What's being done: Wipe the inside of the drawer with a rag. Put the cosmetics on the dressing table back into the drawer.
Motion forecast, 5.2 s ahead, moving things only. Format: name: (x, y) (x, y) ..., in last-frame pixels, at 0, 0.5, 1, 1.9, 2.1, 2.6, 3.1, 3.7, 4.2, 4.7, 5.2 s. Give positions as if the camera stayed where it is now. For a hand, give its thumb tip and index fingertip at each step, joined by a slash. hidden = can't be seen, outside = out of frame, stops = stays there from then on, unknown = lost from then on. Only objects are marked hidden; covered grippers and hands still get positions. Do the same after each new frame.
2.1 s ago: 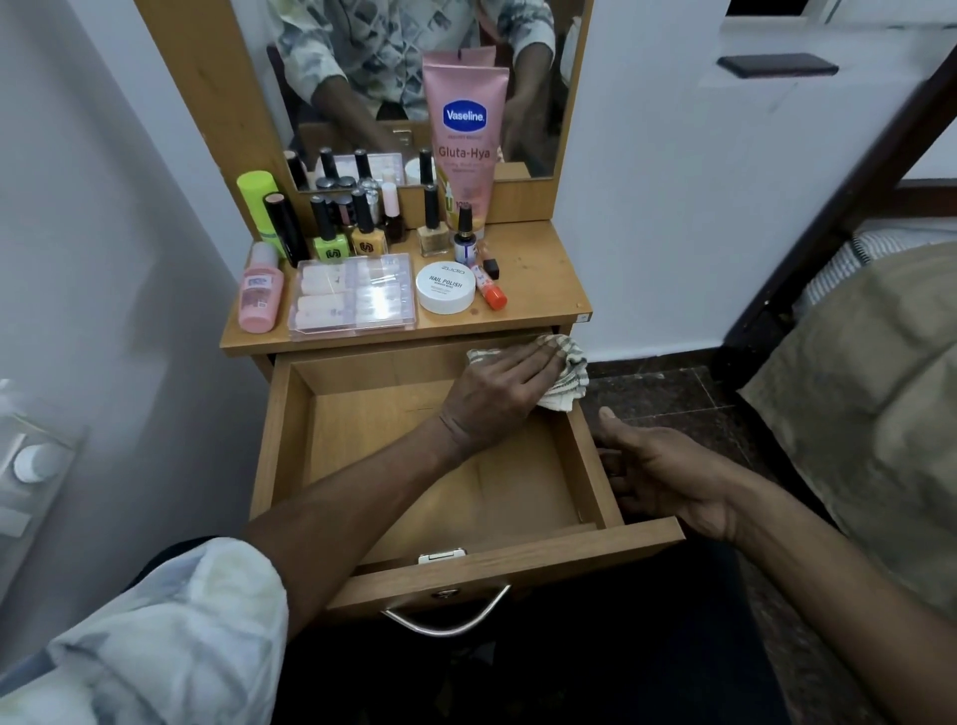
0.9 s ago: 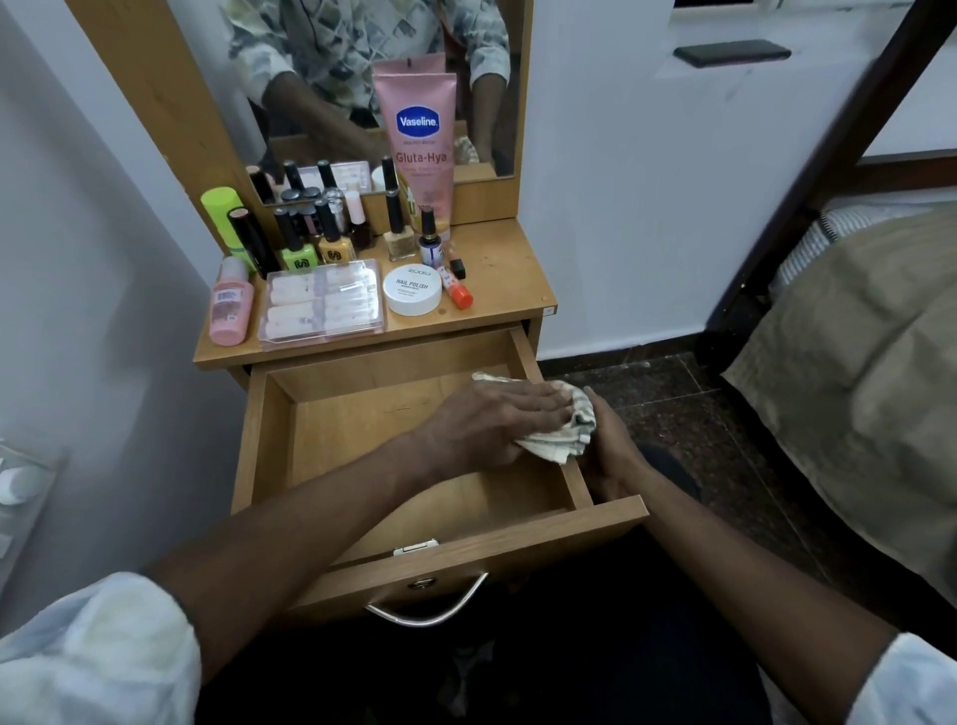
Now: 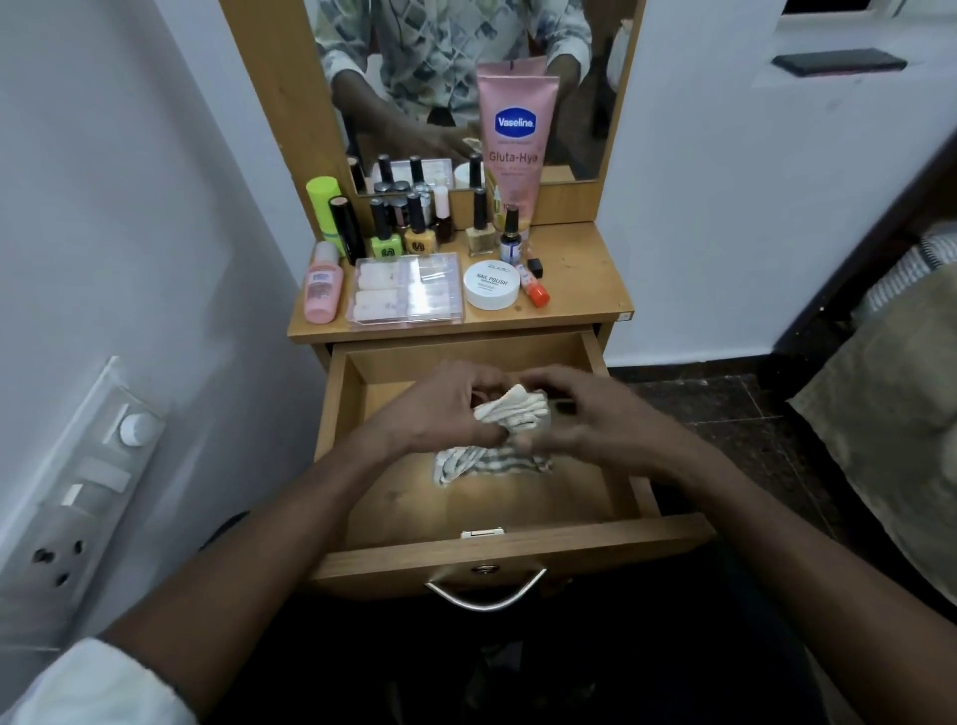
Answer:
checked cloth rag: (496, 438) (499, 502) (319, 525) (585, 436) (487, 434) (475, 432) (606, 238) (570, 261) (557, 244) (576, 247) (576, 247)
pink Vaseline lotion tube: (514, 151) (514, 151) (514, 151) (514, 151) (514, 151) (514, 151) (514, 151) (514, 151) (514, 151) (514, 151) (529, 118)
left hand: (503, 439)/(511, 410) (407, 436)/(417, 436) (361, 416)/(387, 422) (408, 409)/(409, 422) (460, 453)/(465, 363) (450, 400)/(469, 398) (448, 386)/(447, 384) (433, 388)/(440, 395) (428, 401)/(438, 405) (401, 380)/(412, 394) (411, 392)/(419, 404)
right hand: (517, 441)/(512, 393) (527, 510)/(496, 503) (357, 521)/(314, 505) (616, 413)/(590, 425) (499, 433)/(481, 417) (521, 423)/(497, 393) (629, 245)/(622, 225) (591, 230)/(575, 214) (557, 245)/(555, 220) (542, 133)/(568, 98) (553, 88)/(561, 67)

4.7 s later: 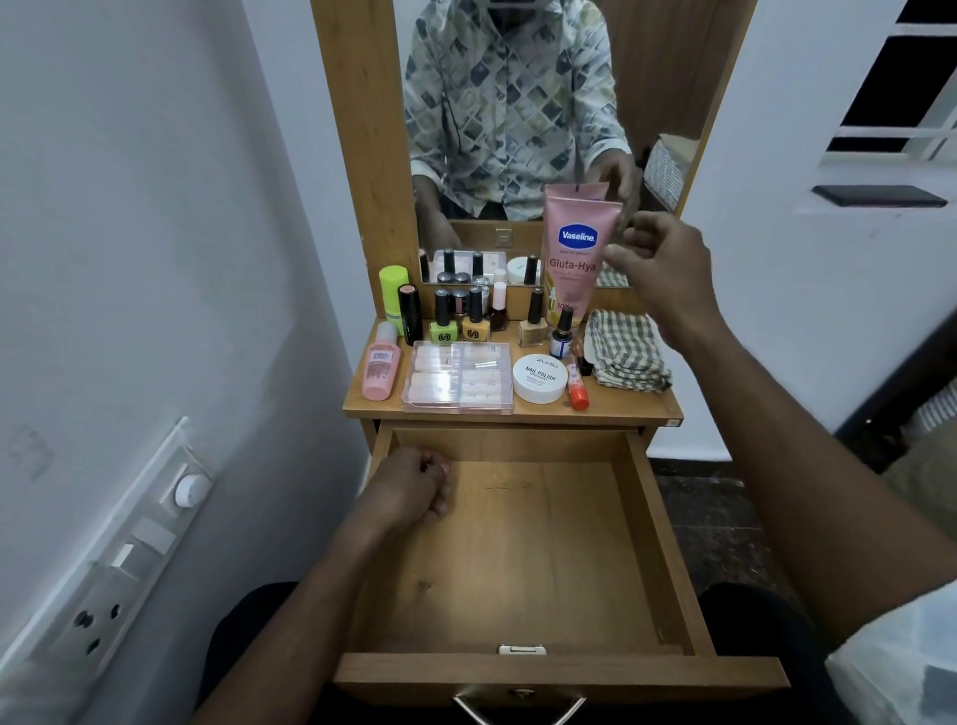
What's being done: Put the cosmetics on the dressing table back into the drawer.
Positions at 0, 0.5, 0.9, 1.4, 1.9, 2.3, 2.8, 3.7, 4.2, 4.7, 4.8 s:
pink Vaseline lotion tube: (576, 262) (594, 238) (572, 406) (602, 548) (621, 557) stops
clear box of false nails: (459, 377) (459, 377) (459, 377) (459, 377) (459, 377) (459, 377) (446, 373) (500, 584) (480, 593) (464, 593) (451, 593)
left hand: (444, 463)/(452, 478) (452, 476)/(458, 489) (515, 479)/(523, 466) (586, 551)/(588, 545) (592, 546)/(590, 524) (582, 521)/(569, 494) (415, 426)/(446, 431) (470, 566)/(479, 535) (438, 543)/(455, 530) (431, 532)/(461, 537) (425, 523)/(449, 531)
right hand: (603, 250)/(629, 220) (619, 215)/(626, 197) (592, 369)/(587, 356) (621, 456)/(618, 452) (637, 458)/(628, 443) (619, 456)/(609, 440) (472, 424)/(455, 371) (531, 549)/(508, 523) (522, 567)/(503, 522) (514, 546)/(515, 528) (503, 583)/(500, 551)

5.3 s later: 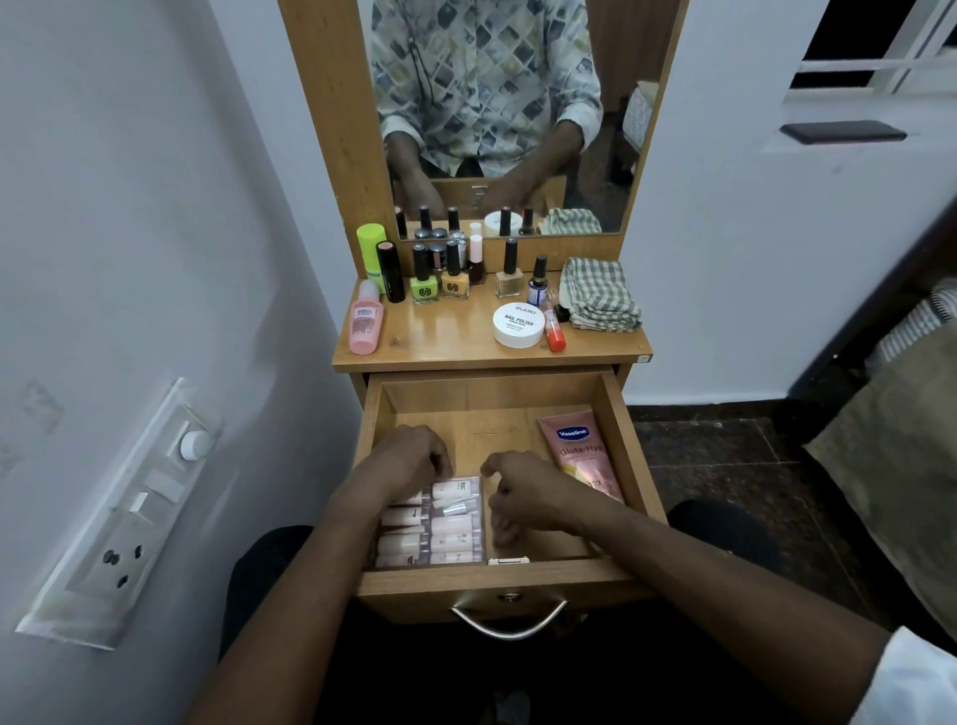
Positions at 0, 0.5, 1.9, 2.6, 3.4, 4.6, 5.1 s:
round white jar: (519, 324) (519, 324) (549, 536) (546, 529) (511, 531) stops
small pink bottle: (365, 320) (365, 320) (365, 320) (360, 299) (428, 417) (446, 418) (436, 416)
left hand: (414, 467)/(445, 483) (420, 449)/(448, 457) (435, 359)/(431, 362) (364, 326)/(342, 321) (437, 420)/(424, 442) (435, 407)/(429, 423) (363, 284)/(348, 252)
right hand: (496, 501)/(485, 469) (506, 356)/(521, 307) (513, 525)/(477, 501) (532, 529)/(521, 499) (516, 532)/(507, 506) (507, 521)/(503, 490) (513, 509)/(507, 496)

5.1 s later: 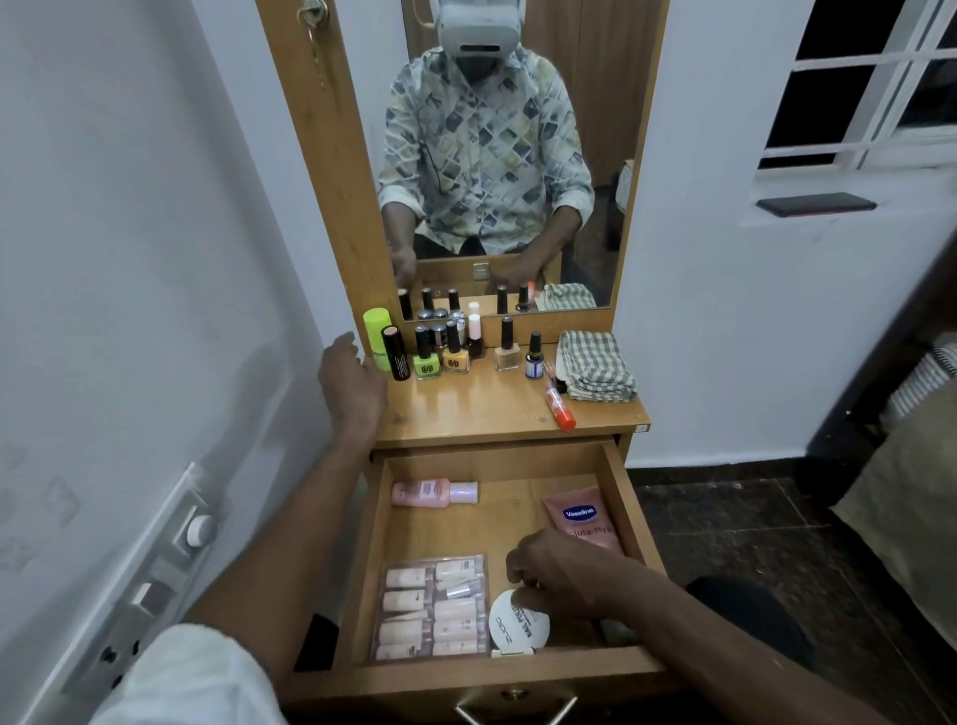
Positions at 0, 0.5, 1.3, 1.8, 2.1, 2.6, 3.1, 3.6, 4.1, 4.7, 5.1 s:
lime green stick container: (377, 335) (373, 341) (420, 511) (411, 518) (400, 522) (369, 509) stops
black lipstick tube: (396, 353) (396, 353) (396, 353) (396, 353) (396, 353) (396, 353) (393, 345) (383, 361) (454, 489) (440, 504) (428, 503)
green nail polish bottle: (426, 359) (426, 359) (426, 359) (426, 359) (426, 359) (426, 359) (421, 359) (435, 390) (471, 512) (461, 510) (451, 512)
left hand: (368, 363)/(355, 334) (380, 345)/(367, 317) (423, 515)/(420, 475) (397, 500)/(405, 468) (409, 500)/(404, 459) (397, 379)/(371, 340) (407, 364)/(392, 348) (405, 379)/(386, 373) (455, 477)/(451, 475) (419, 511)/(429, 479) (436, 511)/(438, 484)
right hand: (518, 589)/(513, 574) (521, 585)/(516, 577) (525, 591)/(519, 577) (524, 590)/(515, 577) (517, 578)/(514, 568) (508, 463)/(500, 457) (431, 344)/(412, 316) (437, 374)/(429, 356) (465, 493)/(471, 492) (468, 526)/(462, 507) (460, 525)/(452, 507)

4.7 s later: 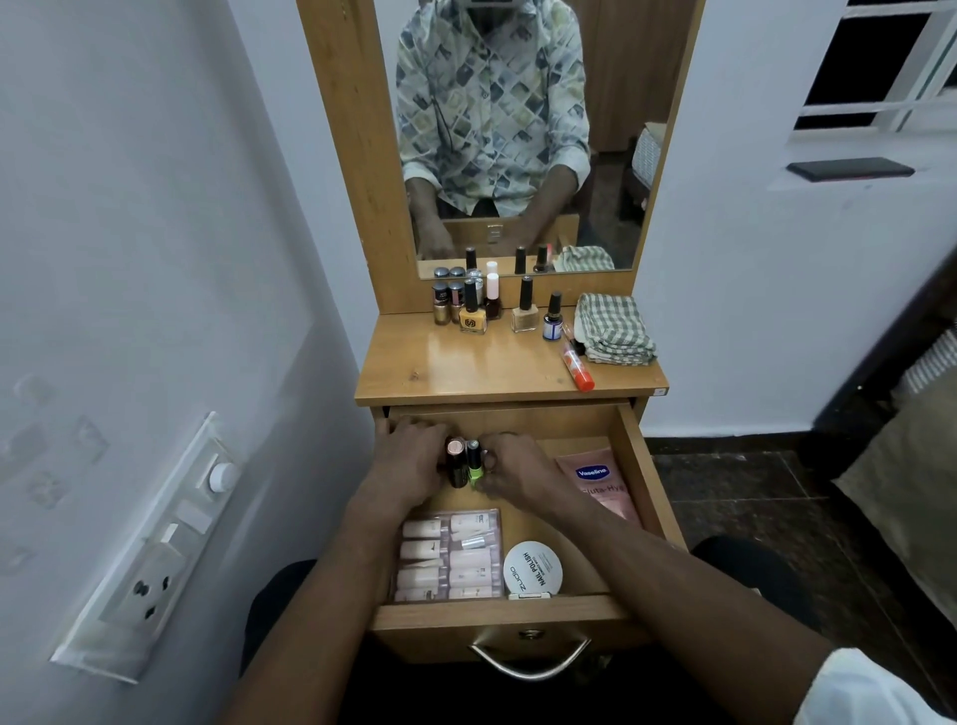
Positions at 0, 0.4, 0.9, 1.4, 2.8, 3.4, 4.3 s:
yellow nail polish bottle: (473, 314) (473, 314) (473, 314) (473, 314) (479, 450) (496, 428) (502, 439)
beige square nail polish bottle: (525, 312) (525, 312) (525, 312) (525, 312) (524, 447) (538, 439) (521, 448)
left hand: (434, 469)/(444, 439) (451, 469)/(453, 444) (450, 481)/(445, 424) (441, 349)/(440, 334) (480, 441)/(482, 424) (504, 418)/(496, 406) (424, 413)/(430, 406)
right hand: (482, 485)/(476, 467) (474, 484)/(467, 467) (484, 465)/(476, 453) (517, 361)/(512, 358) (523, 432)/(522, 418) (530, 425)/(534, 423) (533, 443)/(531, 445)

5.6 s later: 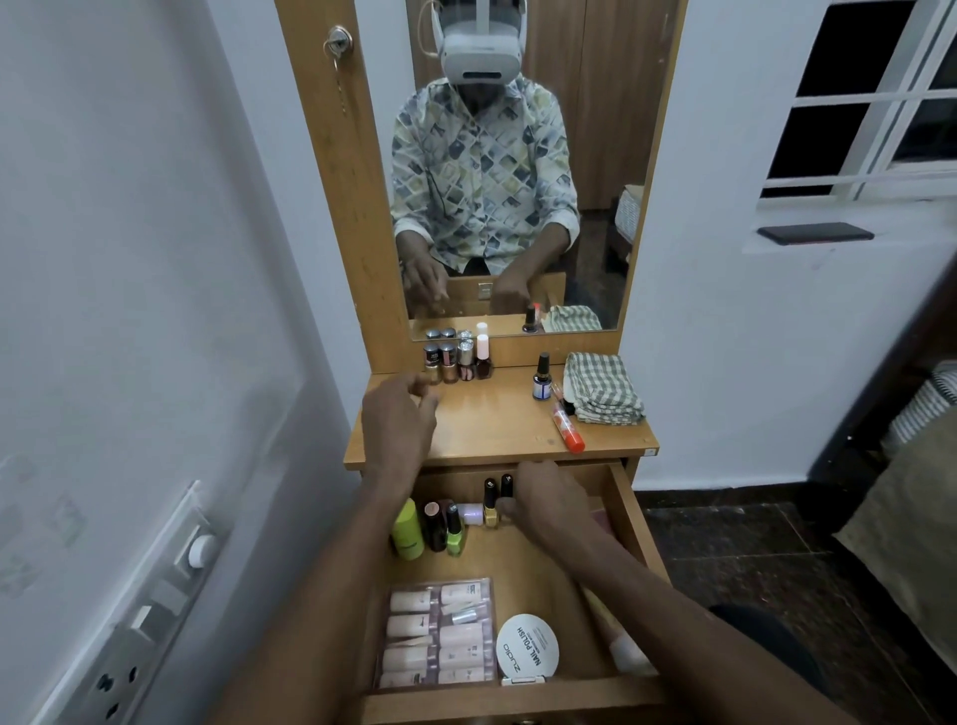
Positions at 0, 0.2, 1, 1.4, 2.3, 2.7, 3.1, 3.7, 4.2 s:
silver-capped bronze glitter polish: (432, 366) (437, 371) (457, 390) (456, 405) hidden hidden (489, 526) (489, 526) hidden
silver-capped copper glitter polish: (449, 365) (449, 365) (476, 394) (475, 404) (507, 521) (508, 520) (508, 520) (508, 520) hidden
silver-capped dark nail polish: (467, 362) (467, 362) (467, 362) (467, 362) (467, 362) (467, 362) (467, 362) (467, 363) (487, 520)
white-capped dark red polish: (483, 357) (483, 357) (483, 357) (483, 357) (483, 357) (483, 357) (483, 357) (481, 358) (509, 511)
left hand: (432, 385)/(423, 366) (441, 368)/(444, 324) (469, 407)/(478, 377) (473, 413)/(461, 391) (481, 516)/(490, 507) (494, 511)/(491, 471) (448, 366)/(456, 337) (473, 362)/(475, 343) (480, 510)/(484, 504)
right hand: (500, 492)/(511, 489) (496, 437)/(501, 438) (471, 420)/(472, 373) (470, 425)/(472, 396) (514, 531)/(516, 526) (533, 499)/(528, 508) (503, 358)/(493, 355) (482, 357)/(470, 351) (511, 493)/(511, 493)

